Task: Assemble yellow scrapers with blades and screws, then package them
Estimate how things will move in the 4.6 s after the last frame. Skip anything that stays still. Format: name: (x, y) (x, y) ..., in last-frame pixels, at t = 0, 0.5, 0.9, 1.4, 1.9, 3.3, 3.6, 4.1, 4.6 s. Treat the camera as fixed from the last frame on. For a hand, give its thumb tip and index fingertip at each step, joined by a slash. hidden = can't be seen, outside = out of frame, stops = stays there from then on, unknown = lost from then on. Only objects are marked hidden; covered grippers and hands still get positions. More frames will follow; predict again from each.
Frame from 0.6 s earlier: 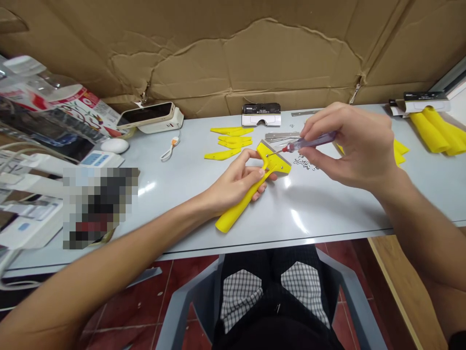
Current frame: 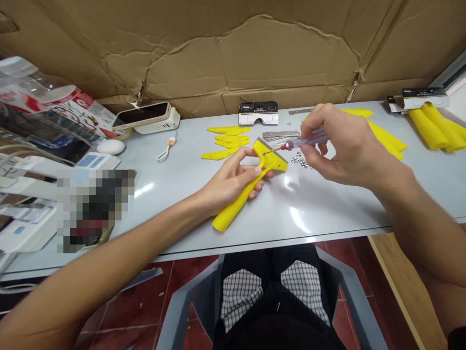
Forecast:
right hand: (300, 150)/(294, 142) (311, 148)/(299, 137) (304, 144)/(296, 134) (298, 142)/(311, 152) (304, 145)/(296, 142) (304, 153)/(297, 144) (299, 144)/(300, 142) (300, 148)/(299, 143) (302, 149)/(293, 142)

